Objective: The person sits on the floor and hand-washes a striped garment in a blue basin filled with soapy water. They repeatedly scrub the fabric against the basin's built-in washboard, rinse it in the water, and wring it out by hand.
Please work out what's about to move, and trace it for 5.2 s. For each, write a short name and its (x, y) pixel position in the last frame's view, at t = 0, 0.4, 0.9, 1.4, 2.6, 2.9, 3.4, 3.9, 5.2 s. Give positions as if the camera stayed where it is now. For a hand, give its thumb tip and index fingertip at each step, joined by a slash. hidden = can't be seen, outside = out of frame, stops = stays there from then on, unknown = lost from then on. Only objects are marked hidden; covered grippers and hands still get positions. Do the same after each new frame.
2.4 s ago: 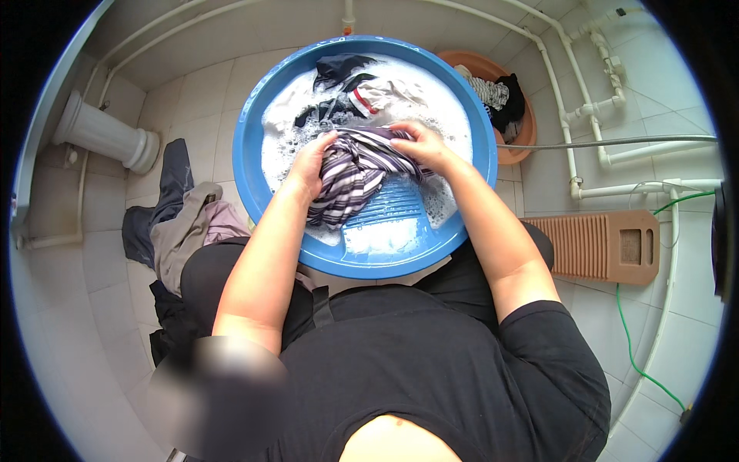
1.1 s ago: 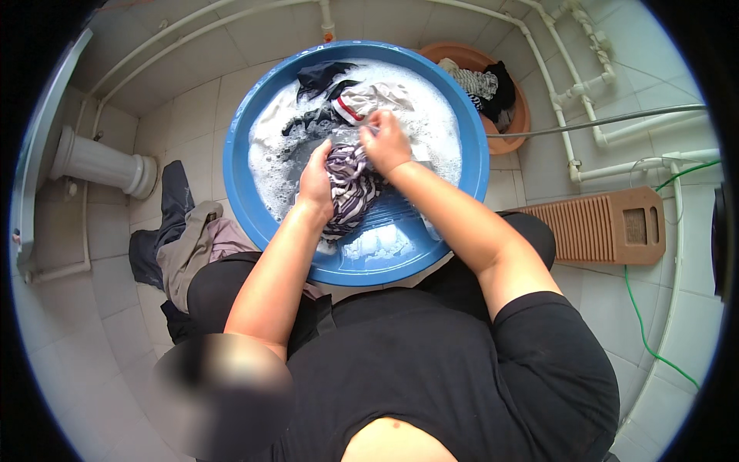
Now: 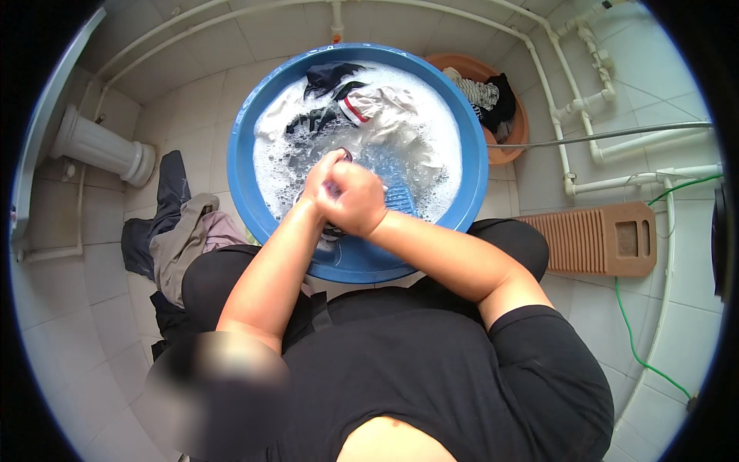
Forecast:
purple and white striped garment: (335, 194) (355, 170) (331, 181) (338, 191) (356, 191) (340, 192) (358, 172) (339, 179) (372, 151)
left hand: (338, 149)/(349, 157) (333, 143)/(329, 138) (321, 131)/(339, 138) (328, 143)/(339, 155) (333, 146)/(350, 147) (324, 143)/(343, 151) (358, 179)/(341, 148) (338, 154)/(306, 150) (325, 131)/(333, 132)
right hand: (323, 178)/(336, 174) (385, 138)/(398, 134) (326, 180)/(333, 162) (315, 183)/(330, 179) (338, 154)/(346, 143) (330, 178)/(337, 167) (375, 169)/(370, 143) (365, 149)/(384, 129) (411, 121)/(382, 127)

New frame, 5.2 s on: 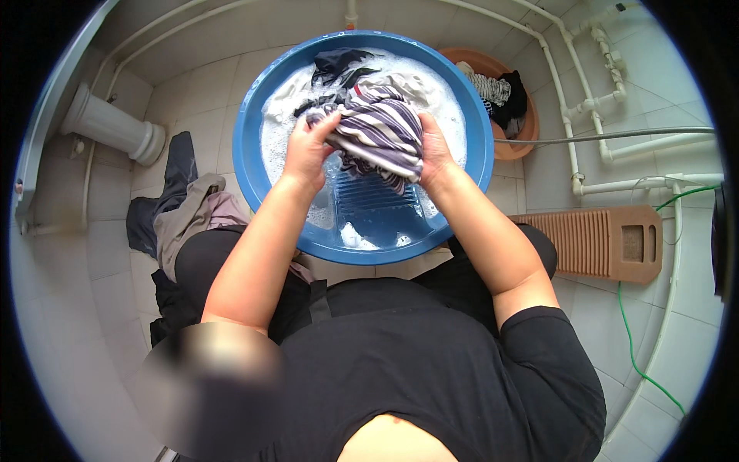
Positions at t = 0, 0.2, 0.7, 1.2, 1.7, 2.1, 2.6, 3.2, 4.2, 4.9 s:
purple and white striped garment: (375, 133) (378, 156) (377, 189) (375, 185) (375, 188) (377, 193) (376, 208) (375, 205) (370, 131) (358, 122)
left hand: (328, 110)/(337, 113) (338, 122)/(362, 132) (371, 182)/(358, 178) (363, 170)/(359, 162) (363, 156)/(355, 154) (367, 151)/(358, 146) (365, 171)/(361, 169) (368, 166)/(365, 166) (326, 132)/(306, 124) (347, 144)/(334, 129)
right hand: (416, 105)/(386, 110) (406, 120)/(381, 125) (386, 171)/(382, 169) (373, 168)/(377, 165) (370, 153)/(382, 152) (375, 143)/(379, 154) (373, 174)/(380, 175) (375, 164)/(380, 167) (427, 131)/(432, 119) (378, 137)/(387, 131)

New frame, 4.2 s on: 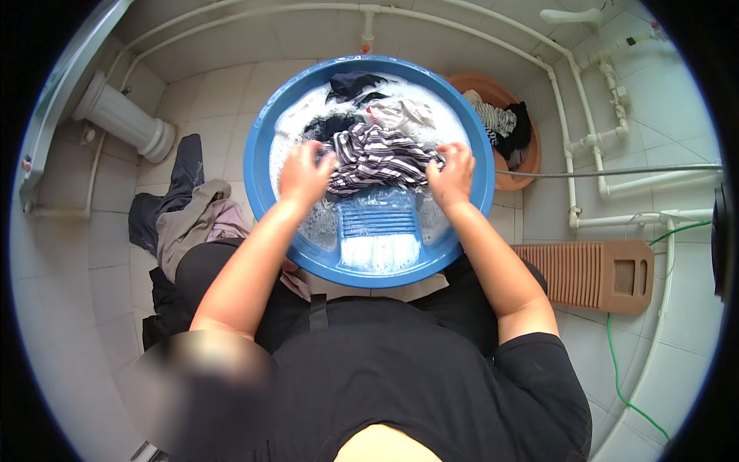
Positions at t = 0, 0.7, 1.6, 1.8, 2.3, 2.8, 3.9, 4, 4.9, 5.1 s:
purple and white striped garment: (379, 158) (367, 146) (372, 199) (377, 199) (375, 202) (383, 219) (379, 219) (380, 204) (379, 217) (380, 205)
left hand: (336, 155)/(318, 145) (355, 167)/(344, 151) (344, 159)/(347, 158) (366, 176)/(363, 171) (370, 174)/(357, 162) (370, 185)/(364, 176) (373, 185)/(367, 184) (372, 170)/(363, 167) (376, 187)/(369, 193) (369, 172)/(365, 182)
right hand: (433, 162)/(439, 151) (386, 163)/(394, 157) (389, 167)/(383, 167) (385, 172)/(388, 163) (381, 164)/(392, 164) (379, 179)/(385, 180) (381, 195)/(389, 193) (379, 171)/(390, 167) (382, 189)/(382, 193) (396, 174)/(389, 179)

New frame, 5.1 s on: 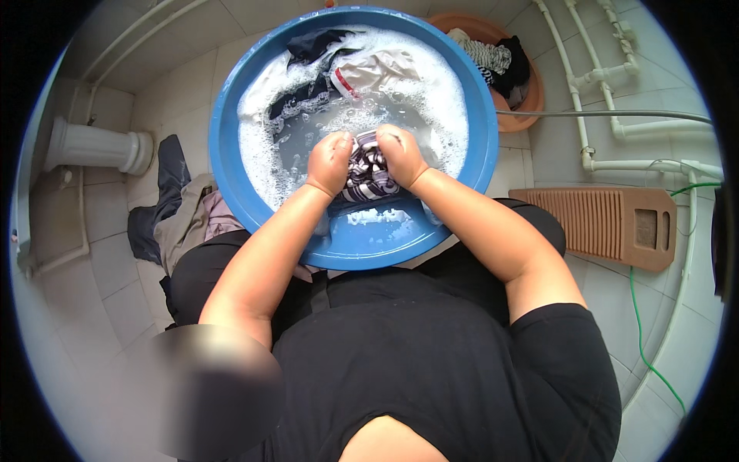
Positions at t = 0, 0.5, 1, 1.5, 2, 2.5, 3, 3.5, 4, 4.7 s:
purple and white striped garment: (368, 171) (356, 132) (345, 133) (345, 135) (347, 124) (368, 173) (374, 197) (366, 177) (366, 179) (367, 196)
left hand: (348, 137)/(348, 149) (307, 131)/(292, 117) (310, 125)/(305, 134) (320, 158)/(317, 116) (318, 113)/(334, 89) (330, 154)/(326, 137) (361, 187)/(357, 174) (358, 184)/(350, 178) (352, 176)/(344, 162) (361, 198)/(355, 191)
right hand: (379, 135)/(373, 141) (403, 111)/(406, 100) (368, 132)/(379, 113) (357, 131)/(349, 108) (396, 103)/(374, 111) (379, 127)/(396, 112) (363, 195)/(373, 176) (364, 184)/(374, 168) (358, 176)/(369, 154) (364, 208)/(369, 193)

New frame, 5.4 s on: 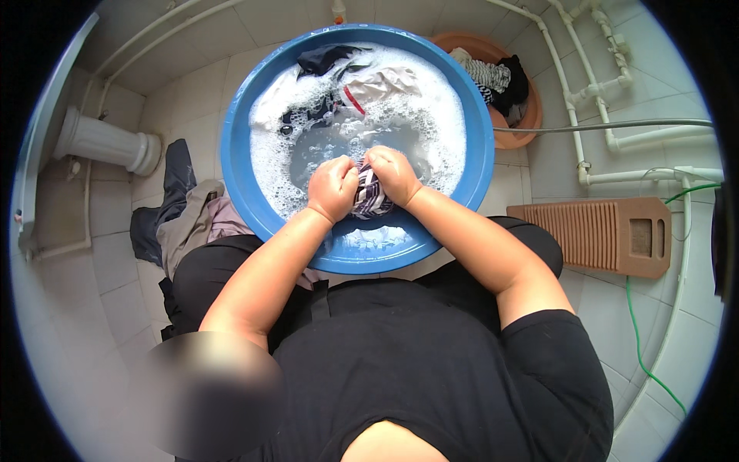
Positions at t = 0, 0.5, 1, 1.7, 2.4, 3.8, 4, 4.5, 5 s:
purple and white striped garment: (368, 191) (343, 186) (364, 144) (360, 140) (360, 161) (363, 193) (367, 183) (367, 187) (369, 189)
left hand: (356, 170)/(352, 172) (301, 161)/(301, 169) (343, 158)/(333, 131) (334, 145)/(326, 131) (298, 139)/(323, 126) (356, 167)/(352, 159) (351, 166)/(346, 153) (353, 152)/(353, 150) (355, 155)/(351, 157)
right hand: (368, 160)/(367, 166) (380, 172)/(387, 157) (402, 140)/(399, 121) (394, 124)/(402, 122) (395, 125)/(372, 134) (362, 160)/(366, 163) (363, 157)/(376, 153) (359, 149)/(372, 146) (362, 147)/(365, 156)

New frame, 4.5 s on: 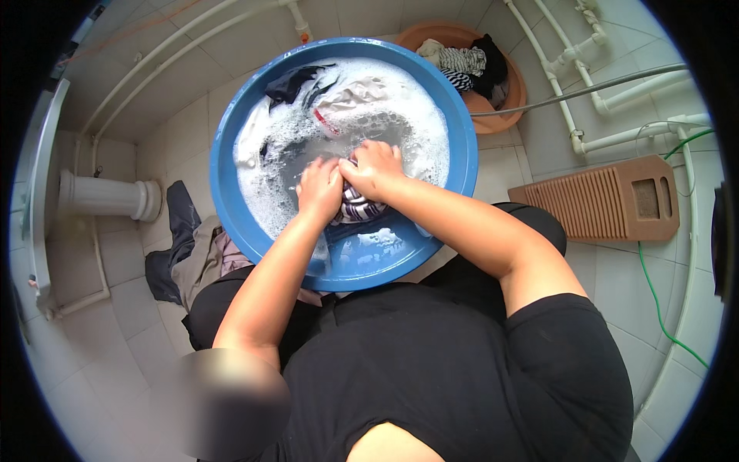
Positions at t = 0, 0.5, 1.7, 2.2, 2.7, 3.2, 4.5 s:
purple and white striped garment: (358, 202) (360, 204) (365, 210) (334, 155) (338, 158) (327, 157) (364, 218)
left hand: (338, 170)/(339, 168) (341, 173)/(338, 175) (350, 184)/(349, 189) (289, 171)/(270, 165) (326, 183)/(308, 160) (314, 166)/(307, 144) (348, 190)/(345, 185)
right hand: (343, 167)/(357, 160) (345, 164)/(352, 171) (360, 175)/(367, 184) (387, 129)/(402, 143) (347, 155)/(363, 145) (363, 137)/(368, 133) (350, 184)/(361, 182)

